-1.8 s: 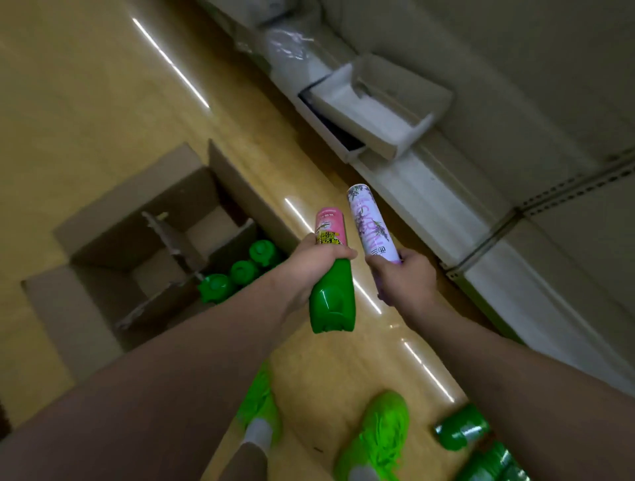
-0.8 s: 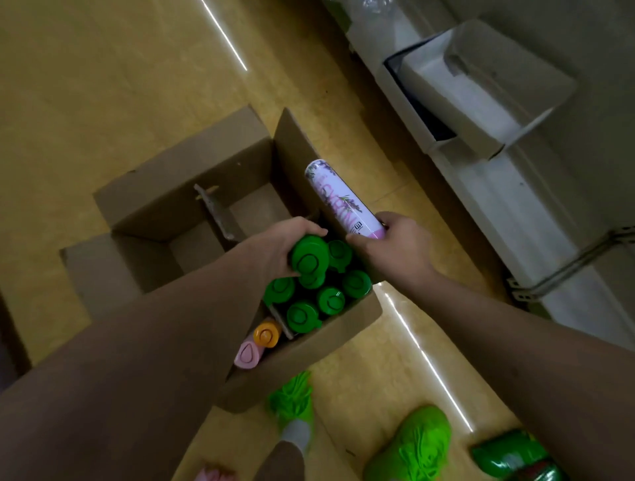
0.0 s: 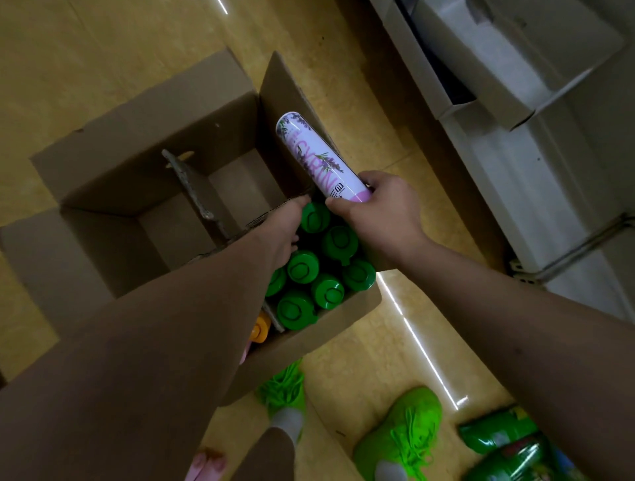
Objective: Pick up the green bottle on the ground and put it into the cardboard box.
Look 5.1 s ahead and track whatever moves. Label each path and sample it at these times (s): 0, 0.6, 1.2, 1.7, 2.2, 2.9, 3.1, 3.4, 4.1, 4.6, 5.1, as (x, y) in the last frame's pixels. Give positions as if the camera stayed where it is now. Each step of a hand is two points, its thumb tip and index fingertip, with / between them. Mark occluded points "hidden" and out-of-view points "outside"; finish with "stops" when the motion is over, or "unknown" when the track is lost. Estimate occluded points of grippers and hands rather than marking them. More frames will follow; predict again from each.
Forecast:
lavender air freshener can with purple cap: (324, 165) (250, 190) (172, 354) hidden hidden (207, 369) stops
green spray can with blue base: hidden hidden hidden hidden hidden (565, 448) (565, 448) (565, 448) (565, 448) (564, 462) (538, 460)
left hand: (311, 193)/(312, 211) (237, 222)/(241, 218) (140, 328)/(140, 322) (135, 337)/(142, 328) (147, 317)/(151, 308) (284, 249)/(267, 229) (374, 282)/(357, 245) (477, 359)/(466, 316) (567, 451)/(567, 406) (571, 428)/(587, 390) (570, 423)/(571, 399)
right hand: (329, 193)/(349, 194) (259, 223)/(280, 210) (193, 373)/(200, 344) (171, 377)/(176, 372) (175, 385)/(188, 368) (308, 333)/(321, 289) (389, 341)/(414, 299) (483, 398)/(523, 377) outside (558, 476)/(594, 478) (542, 472)/(567, 472)

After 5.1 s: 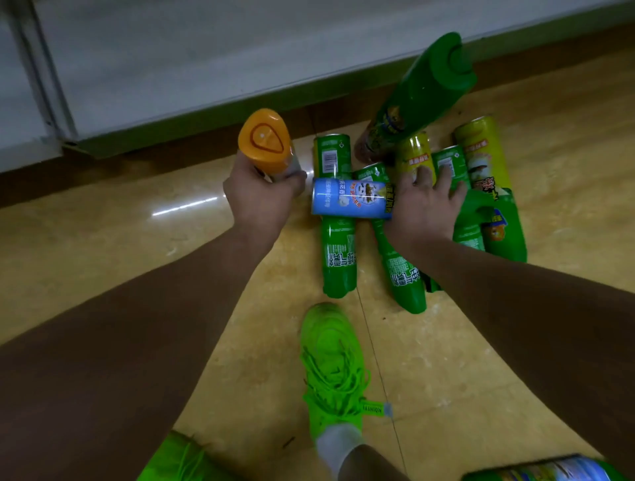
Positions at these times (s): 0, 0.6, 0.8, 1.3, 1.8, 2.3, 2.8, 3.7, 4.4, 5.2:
air freshener can with orange cap: (270, 149) (121, 212) outside hidden hidden outside outside outside outside outside
green spray can with blue base: (399, 201) (311, 273) (219, 301) outside outside outside outside hidden outside outside
left hand: (307, 175)/(278, 155) (174, 234)/(133, 223) (20, 290)/outside unknown
right hand: (394, 221)/(408, 181) (252, 284)/(296, 275) (126, 330)/(196, 316) outside unknown

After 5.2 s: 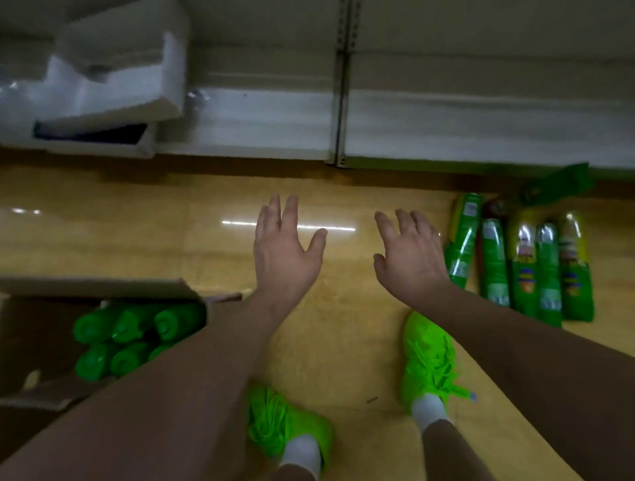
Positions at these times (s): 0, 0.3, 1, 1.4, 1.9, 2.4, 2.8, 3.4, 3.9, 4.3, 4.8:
green and yellow spray can: (462, 241) (462, 241) (473, 245) (458, 244) (454, 244) (435, 249) (366, 243) (82, 271) outside outside outside
slim green spray can: (494, 263) (494, 263) (512, 262) (497, 263) (490, 274) (487, 269) (410, 250) (207, 231) (8, 389) (5, 426) (26, 437)
left hand: (322, 225)/(291, 191) (460, 219)/(435, 177) (494, 272)/(466, 241) (483, 273)/(454, 251) (471, 268)/(445, 250) (453, 253)/(434, 254) (382, 252)/(368, 253) (119, 270)/(115, 276) outside outside (16, 446)/(11, 460)
right hand: (381, 254)/(382, 211) (480, 266)/(496, 229) (507, 297)/(524, 282) (490, 290)/(509, 285) (477, 292)/(500, 291) (474, 275)/(490, 278) (398, 258)/(413, 255) (188, 255)/(218, 234) (11, 429)/(21, 367) (15, 449)/(2, 406) (35, 416)/(36, 405)

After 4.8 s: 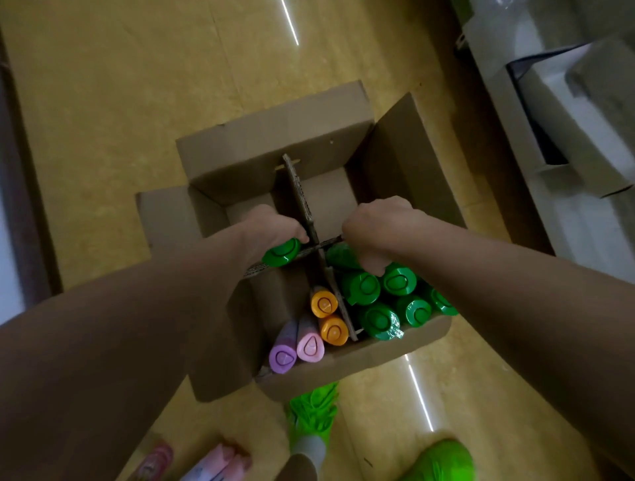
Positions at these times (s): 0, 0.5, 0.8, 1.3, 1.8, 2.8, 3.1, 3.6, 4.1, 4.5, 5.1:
green and yellow spray can: (282, 252) (303, 235) (300, 232) (293, 228) (287, 225) stops
left hand: (308, 235)/(272, 222) (323, 226)/(297, 215) (319, 220)/(293, 207) (334, 221)/(311, 194) (513, 300)/(515, 253) outside outside outside outside outside outside/(627, 429)
right hand: (379, 264)/(367, 247) (336, 267)/(336, 243) (329, 273)/(331, 238) (369, 248)/(388, 210) (508, 323)/(548, 292) outside outside outside outside outside outside

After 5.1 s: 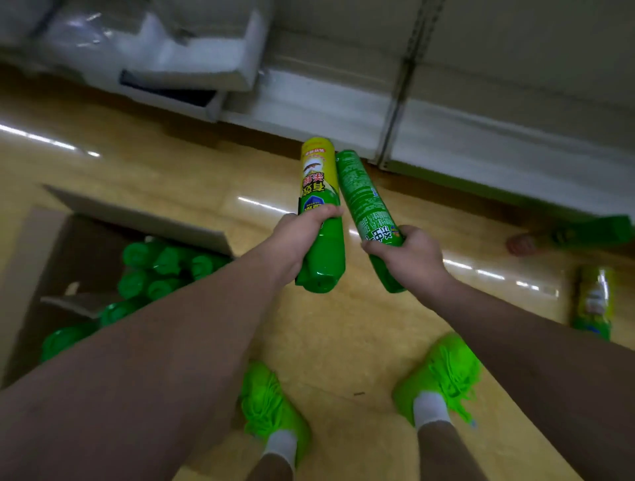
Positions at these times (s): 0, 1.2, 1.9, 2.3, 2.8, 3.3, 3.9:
green and yellow spray can: (319, 213) outside (10, 427) (4, 437) (13, 429) stops
slim green spray can: (370, 218) outside (53, 398) (54, 400) (50, 388) stops
left hand: (345, 211)/(327, 222) outside/(4, 434) (55, 407)/(47, 404) (44, 410)/(33, 391) (53, 326)/(21, 309) (323, 253)/(300, 219) (567, 308)/(539, 268)
right hand: (363, 240)/(380, 240) outside (46, 402)/(24, 394) (45, 415)/(20, 399) (93, 321)/(80, 271) (351, 260)/(371, 225) (586, 350)/(619, 352)

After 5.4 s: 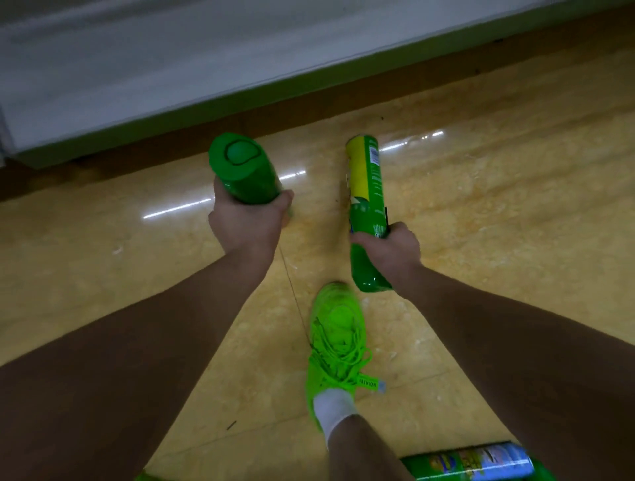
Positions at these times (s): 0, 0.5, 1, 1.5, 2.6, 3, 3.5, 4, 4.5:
green spray can with pink base: (248, 174) outside hidden hidden outside outside outside outside outside
green and yellow spray can: (368, 212) (177, 286) outside outside outside outside outside outside outside
left hand: (290, 189)/(241, 168) (46, 278)/outside unknown
right hand: (350, 233)/(380, 234) (154, 309)/(201, 302) outside unknown

